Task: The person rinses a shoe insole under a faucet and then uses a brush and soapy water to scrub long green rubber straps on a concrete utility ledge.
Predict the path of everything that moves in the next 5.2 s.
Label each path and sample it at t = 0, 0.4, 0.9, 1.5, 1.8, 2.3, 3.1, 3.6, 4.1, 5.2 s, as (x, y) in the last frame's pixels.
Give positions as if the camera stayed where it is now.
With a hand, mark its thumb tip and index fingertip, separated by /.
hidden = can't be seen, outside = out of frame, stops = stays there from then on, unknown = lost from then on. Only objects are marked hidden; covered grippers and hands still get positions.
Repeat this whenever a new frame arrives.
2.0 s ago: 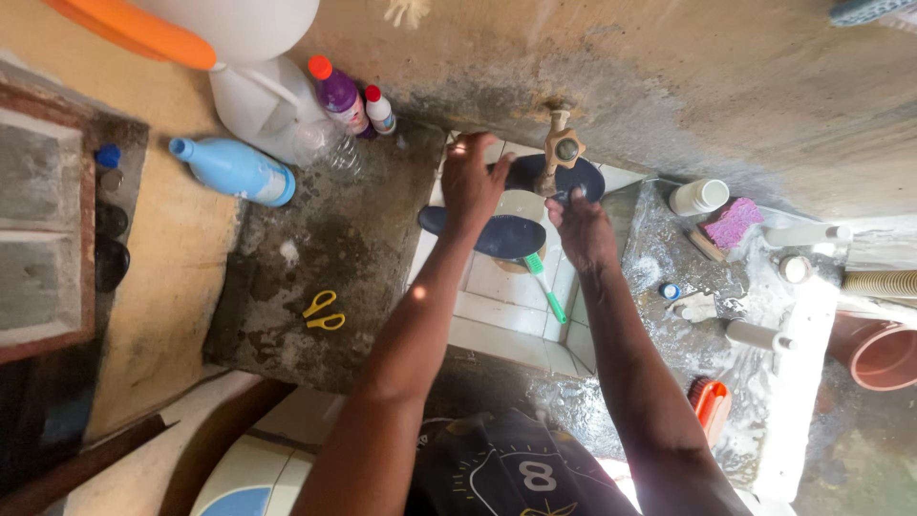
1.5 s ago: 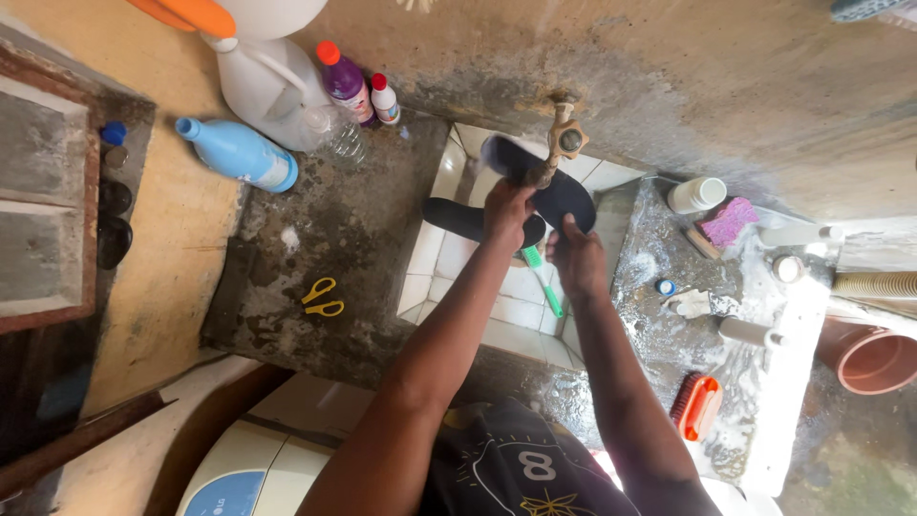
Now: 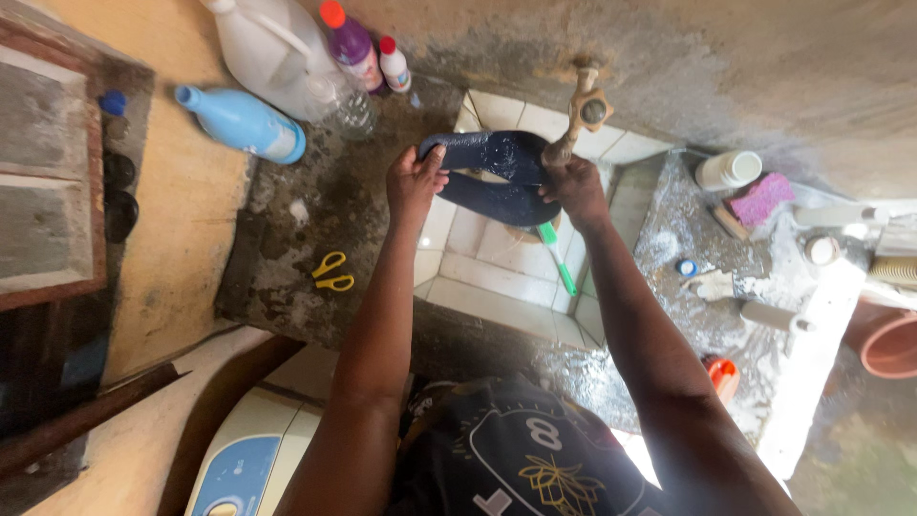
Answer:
dark blue insole: (487, 152) (494, 193) (574, 148) (480, 156) (516, 163) (509, 224) (393, 226) (405, 233) stops
dark blue insole: (496, 199) (495, 198) (574, 152) (475, 148) (514, 163) (508, 241) (396, 249) (406, 252) stops
left hand: (438, 147)/(439, 160) (465, 193)/(470, 193) (543, 147)/(541, 144) (442, 149)/(446, 140) (470, 152)/(467, 146) (486, 183)/(482, 180) (337, 216)/(343, 212) (305, 228)/(298, 219) (551, 348)/(545, 326) (587, 510)/(579, 502)
right hand: (546, 154)/(540, 167) (538, 210)/(548, 204) (609, 186)/(601, 178) (534, 171)/(531, 162) (568, 166)/(562, 167) (577, 223)/(600, 198) (583, 72)/(593, 129) (598, 189)/(607, 179) (594, 405)/(584, 389) outside

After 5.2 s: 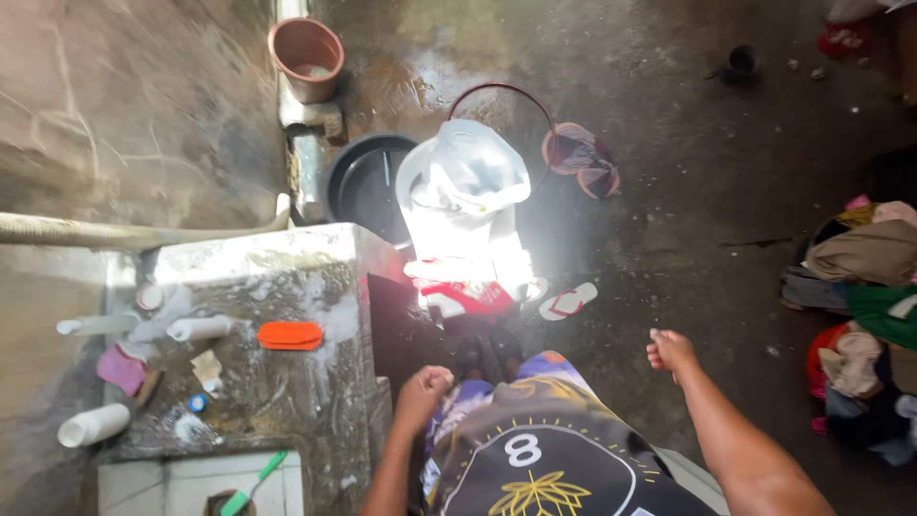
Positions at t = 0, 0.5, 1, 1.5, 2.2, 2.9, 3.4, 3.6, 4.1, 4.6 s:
left hand: (450, 368)/(452, 366) (477, 327)/(474, 332) (502, 300)/(476, 309) (501, 302)/(494, 314) (538, 292)/(506, 296) (595, 252)/(579, 265) (621, 211)/(608, 206) (614, 177)/(603, 180) (542, 81)/(536, 83) outside/(514, 6)
right hand: (642, 317)/(640, 325) (637, 358)/(631, 366) (687, 341)/(680, 351) (687, 275)/(682, 281) (716, 260)/(712, 268) (690, 123)/(686, 131) (614, 66)/(607, 72) (603, 54)/(601, 63) outside outside

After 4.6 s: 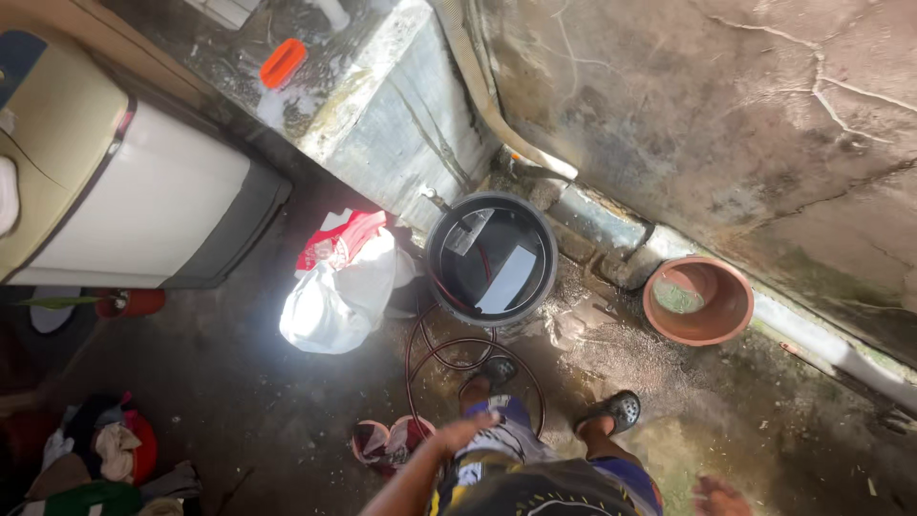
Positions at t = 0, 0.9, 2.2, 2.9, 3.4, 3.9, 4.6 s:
bunch of long green straps: (678, 295) (678, 295) (720, 199) (766, 196) (836, 151) (657, 254) (450, 401)
left hand: (499, 410)/(507, 412) (618, 419)/(612, 419) (726, 442)/(660, 422) (708, 416)/(658, 398) (759, 214)/(742, 194) (585, 298)/(584, 305) (322, 495)/(339, 482)
right hand: (689, 438)/(684, 442) (729, 306)/(723, 309) (703, 220)/(705, 225) (809, 223)/(792, 219) outside/(907, 120) (742, 192)/(730, 190) (543, 309)/(536, 314)

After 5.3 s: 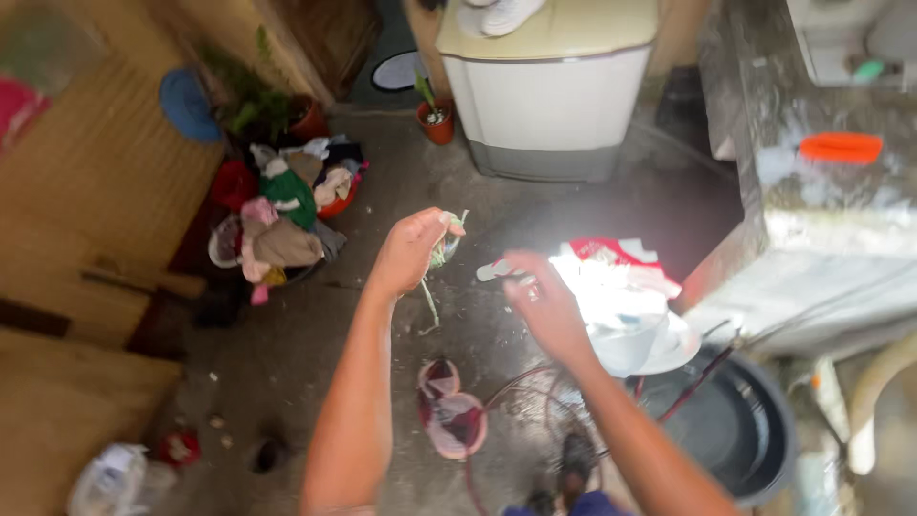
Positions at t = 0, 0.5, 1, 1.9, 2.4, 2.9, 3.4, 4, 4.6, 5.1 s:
bunch of long green straps: (441, 251) (418, 132) (476, 63) outside outside outside outside outside outside outside
left hand: (448, 211)/(459, 229) (401, 90)/(405, 108) (398, 50)/(407, 63) outside outside outside outside outside outside outside
right hand: (508, 286)/(511, 266) (430, 70)/(433, 77) (558, 1)/(556, 8) outside outside outside outside outside outside outside

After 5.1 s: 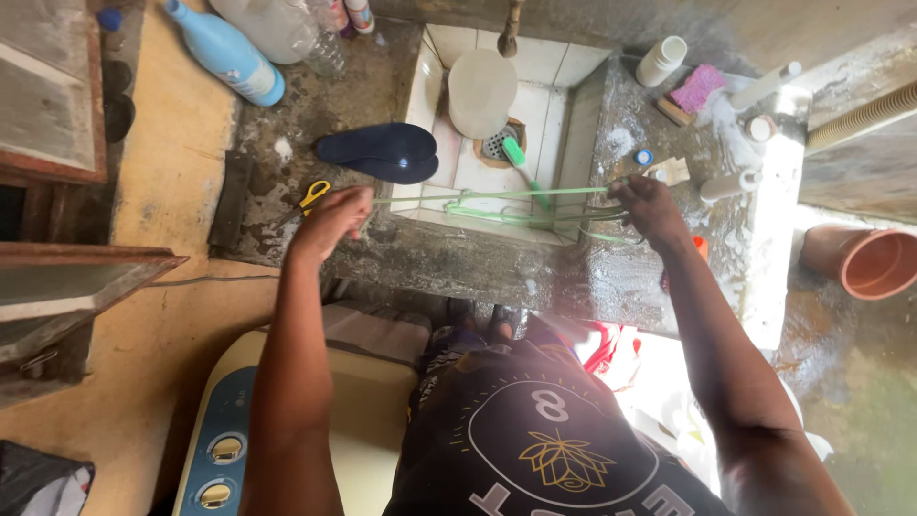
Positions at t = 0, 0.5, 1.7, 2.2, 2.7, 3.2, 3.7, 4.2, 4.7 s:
bunch of long green straps: (502, 205) (545, 214) (511, 111) (620, 124) (695, 143) (721, 154) (739, 169) (621, 272) (576, 280)
orange scrub brush: (693, 255) (693, 255) (693, 255) (693, 255) (693, 255) (693, 255) (693, 255) (693, 255) (703, 285)
left hand: (373, 195)/(365, 217) (446, 200)/(456, 188) (286, 29)/(332, 28) (383, 137)/(387, 122) (567, 177)/(584, 175) (580, 181)/(595, 176) (577, 224)/(593, 217) (443, 261)/(444, 263) (429, 259)/(433, 262)
right hand: (618, 186)/(617, 189) (662, 163)/(643, 154) (603, 165)/(604, 155) (777, 131)/(773, 149) (902, 109)/(899, 132) outside outside (804, 245)/(810, 249) (701, 268)/(720, 262)

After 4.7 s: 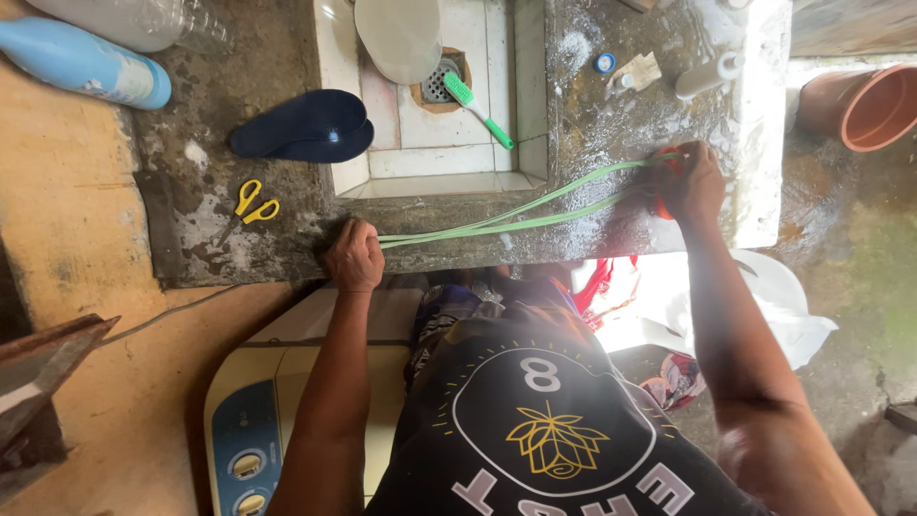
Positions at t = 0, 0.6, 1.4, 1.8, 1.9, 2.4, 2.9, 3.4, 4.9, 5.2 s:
bunch of long green straps: (530, 214) (528, 209) (512, 214) (514, 214) (512, 221) (509, 216) (517, 217) (534, 213) (531, 205) (509, 213)
orange scrub brush: (671, 181) (735, 186) (548, 190) (614, 188) (545, 190) (537, 189) (555, 192) (623, 174) (604, 182) (516, 182)
right hand: (666, 164)/(685, 152) (741, 160)/(746, 161) (525, 194)/(531, 180) (569, 195)/(574, 186) (527, 192)/(530, 181) (511, 209)/(515, 180) (533, 194)/(546, 181) (596, 167)/(619, 163) (591, 186)/(606, 177) (518, 188)/(527, 173)

